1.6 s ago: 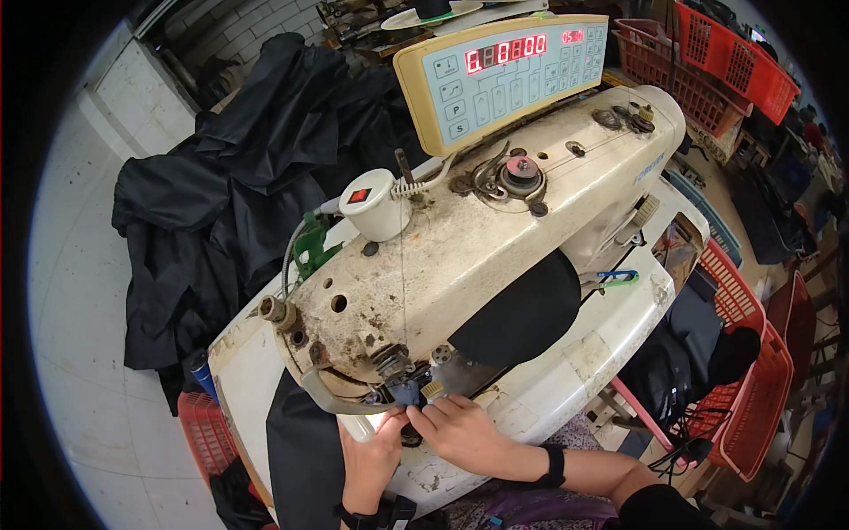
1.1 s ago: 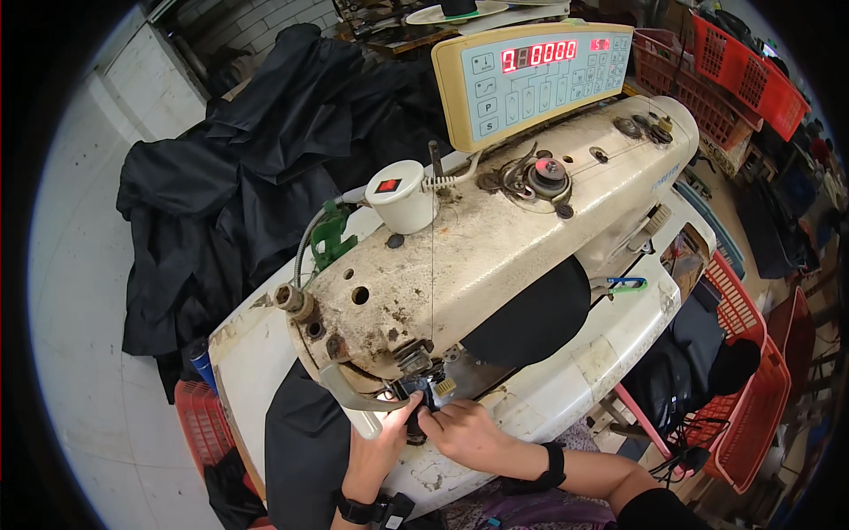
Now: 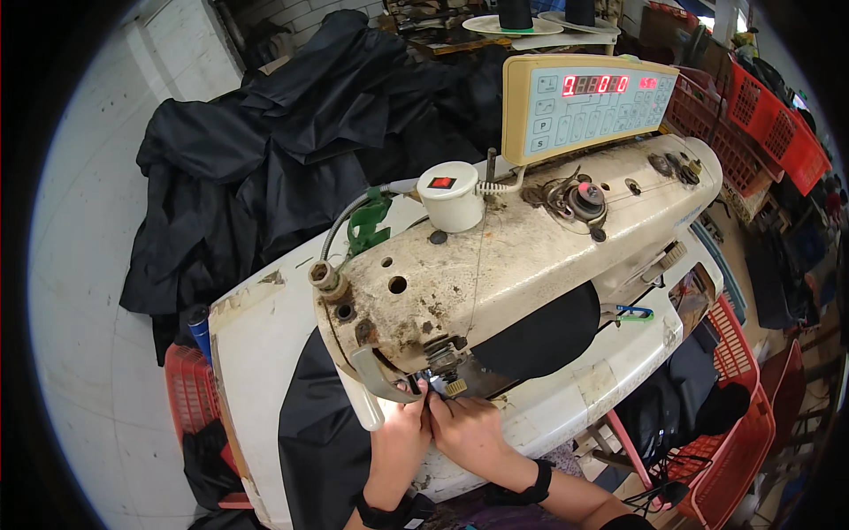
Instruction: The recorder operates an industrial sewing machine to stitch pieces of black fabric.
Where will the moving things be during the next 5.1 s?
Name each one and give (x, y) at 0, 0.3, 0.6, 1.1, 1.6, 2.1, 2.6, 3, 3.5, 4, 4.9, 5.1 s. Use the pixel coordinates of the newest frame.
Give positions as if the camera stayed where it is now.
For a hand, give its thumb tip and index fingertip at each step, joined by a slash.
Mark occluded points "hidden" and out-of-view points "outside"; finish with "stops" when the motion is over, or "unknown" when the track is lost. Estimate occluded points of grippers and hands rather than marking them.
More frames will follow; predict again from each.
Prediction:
black fabric piece: (322, 435) (317, 426) (307, 420) (311, 403) (255, 35) hidden hidden hidden hidden hidden hidden hidden
black fabric panel: hidden hidden hidden hidden hidden outside outside (252, 511) (333, 491) (276, 494) (313, 525) (324, 528)
left hand: (419, 408)/(424, 386) (413, 405)/(417, 385) (387, 397)/(387, 384) (292, 383)/(271, 367) (132, 128)/(116, 122) outside outside outside/(349, 494) (362, 475)/(328, 435) (392, 501)/(376, 459) outside/(289, 527) outside
right hand: (436, 417)/(436, 404) (438, 418)/(440, 412) (435, 417)/(431, 405) (431, 413)/(432, 412) (430, 416)/(432, 415) (432, 399)/(432, 397) (441, 394)/(440, 389) (383, 474)/(376, 467) (446, 455)/(442, 449) (387, 469)/(383, 469) (410, 466)/(393, 458) (416, 484)/(394, 477)

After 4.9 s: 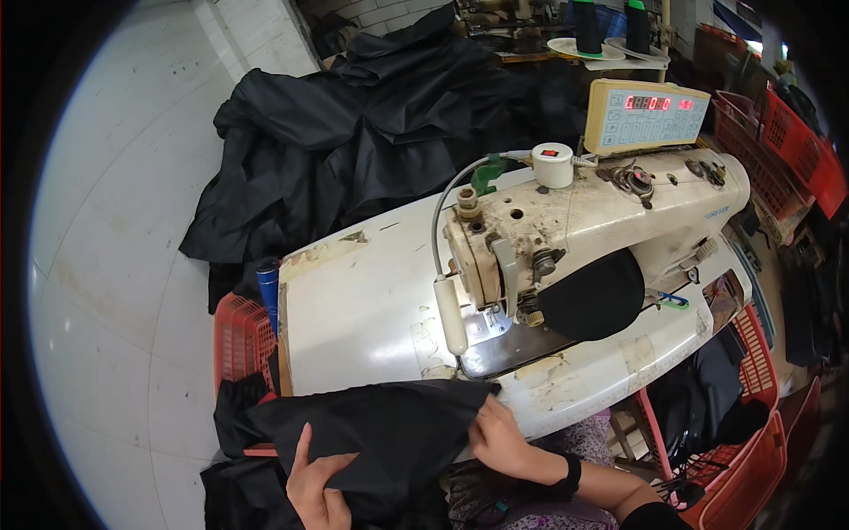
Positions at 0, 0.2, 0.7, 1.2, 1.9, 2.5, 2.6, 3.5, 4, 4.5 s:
black fabric panel: (385, 437) (387, 450) (378, 415) (386, 452) (412, 412) (366, 412) (363, 405) (367, 392) stops
left hand: (335, 475)/(343, 455) (343, 479)/(349, 464) (346, 455)/(344, 444) (343, 485)/(357, 476) (438, 342)/(440, 324) (454, 378)/(454, 339) (458, 366)/(456, 332) (460, 413)/(461, 349) stops
right hand: (467, 415)/(454, 402) (466, 436)/(446, 427) (438, 470)/(438, 458) (452, 464)/(433, 464) (473, 449)/(446, 435) (508, 461)/(494, 457) (505, 458)/(493, 448) (561, 331)/(575, 310) (570, 308)/(583, 306) (579, 307)/(583, 304)

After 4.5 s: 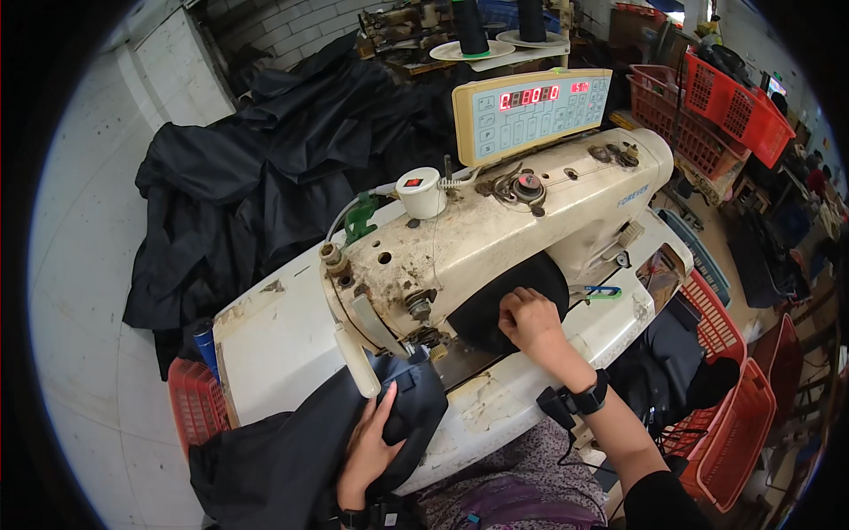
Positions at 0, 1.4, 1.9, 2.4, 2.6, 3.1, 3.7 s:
black fabric panel: (312, 444) (312, 446) (300, 454) (291, 440) (285, 448) stops
black oval fabric piece: (512, 305) (688, 287) (644, 357) (381, 422) (377, 423) (385, 423) (374, 422)
left hand: (409, 440)/(395, 383) (557, 349)/(513, 298) (404, 427)/(377, 387) (296, 452)/(297, 436) (403, 424)/(387, 393) (409, 421)/(410, 391) (410, 405)/(400, 375)
right hand: (504, 316)/(508, 313) (710, 325)/(707, 321) (610, 425)/(621, 408) (379, 448)/(379, 434) (388, 469)/(377, 434) (460, 439)/(446, 426) (449, 440)/(439, 436)

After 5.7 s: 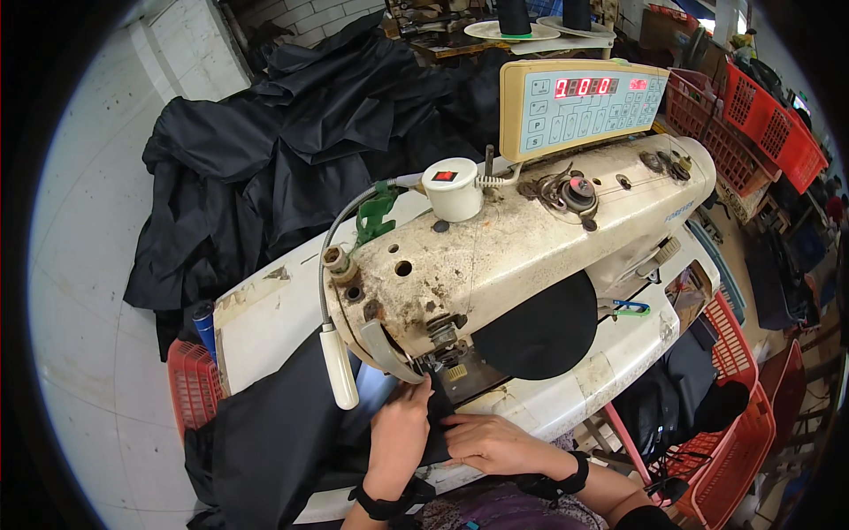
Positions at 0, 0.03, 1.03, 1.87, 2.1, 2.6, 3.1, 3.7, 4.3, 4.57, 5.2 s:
black fabric panel: (279, 437) (278, 437) (271, 432) (279, 412) (279, 410) (279, 404) (282, 414) (282, 415) (290, 416) (286, 417) (279, 432)
black oval fabric piece: (378, 427) (378, 427) (385, 416) (378, 407) (378, 407) (384, 409) (388, 414) (384, 410) (377, 404) (373, 404) (391, 418)
left hand: (422, 402)/(423, 383) (423, 401)/(424, 381) (394, 417)/(418, 396) (420, 386)/(422, 374) (419, 389)/(424, 375) (398, 405)/(414, 387) (395, 419)/(411, 399) (394, 414)/(417, 397) (411, 385)/(415, 373) (412, 387)/(415, 376) (399, 414)/(413, 399)
right hand: (449, 465)/(464, 454) (449, 464)/(464, 453) (440, 480)/(457, 468) (433, 460)/(449, 451) (440, 449)/(443, 444) (435, 458)/(437, 446) (443, 466)/(441, 454) (442, 446)/(440, 440) (434, 423)/(431, 413) (432, 427)/(429, 410) (452, 452)/(447, 447)

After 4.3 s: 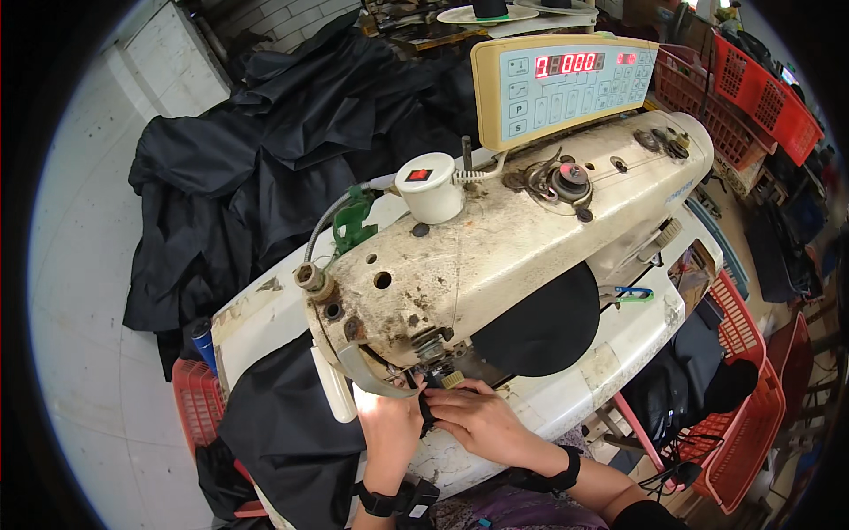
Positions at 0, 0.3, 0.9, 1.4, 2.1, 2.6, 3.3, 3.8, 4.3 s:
black fabric panel: (292, 431) (288, 431) (282, 448) (288, 447) (279, 450) (290, 453) (292, 454) (291, 446) (289, 433)
black oval fabric piece: (378, 411) (374, 411) (394, 425) (388, 417) (396, 423) (397, 424) (400, 423) (393, 410) (393, 406)
left hand: (411, 389)/(414, 377) (412, 391)/(414, 379) (401, 420)/(414, 404) (410, 403)/(417, 390) (377, 425)/(388, 411) (408, 426)/(421, 401) (426, 420)/(434, 400) (420, 398)/(420, 383) (409, 398)/(407, 384)
right hand: (438, 426)/(434, 416) (436, 430)/(431, 414) (458, 454)/(453, 449) (456, 438)/(448, 433) (456, 463)/(447, 455) (462, 463)/(449, 457) (461, 458)/(448, 452) (452, 434)/(442, 429) (436, 434)/(435, 419)

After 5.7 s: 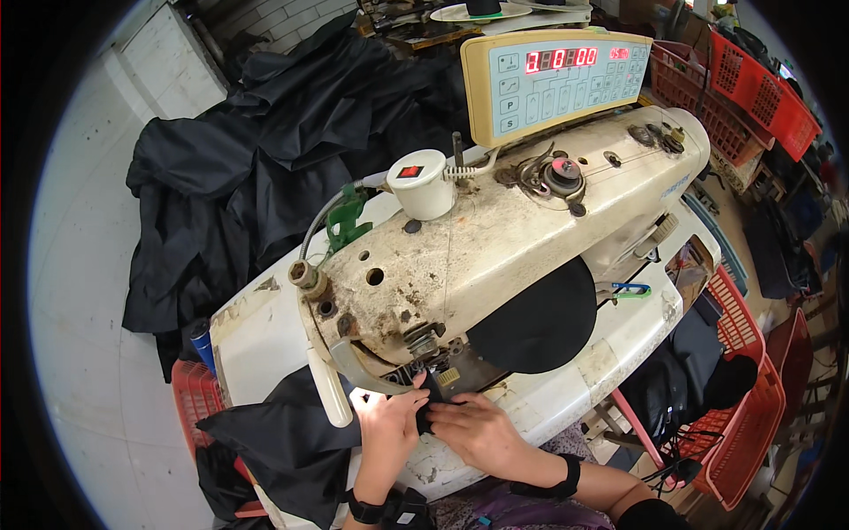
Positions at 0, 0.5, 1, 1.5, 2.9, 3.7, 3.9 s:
black fabric panel: (292, 440) (276, 440) (277, 444) (270, 458) (283, 450) (274, 445) (275, 449)
left hand: (402, 407)/(419, 393) (390, 420)/(371, 399) (397, 405)/(390, 384) (371, 397)/(349, 378) (412, 414)/(406, 410) (404, 412)/(398, 387) (410, 423)/(407, 395)
right hand: (443, 436)/(437, 429) (441, 424)/(435, 417) (437, 425)/(428, 414) (441, 426)/(429, 415) (444, 428)/(437, 415) (421, 424)/(417, 416) (434, 432)/(423, 421)

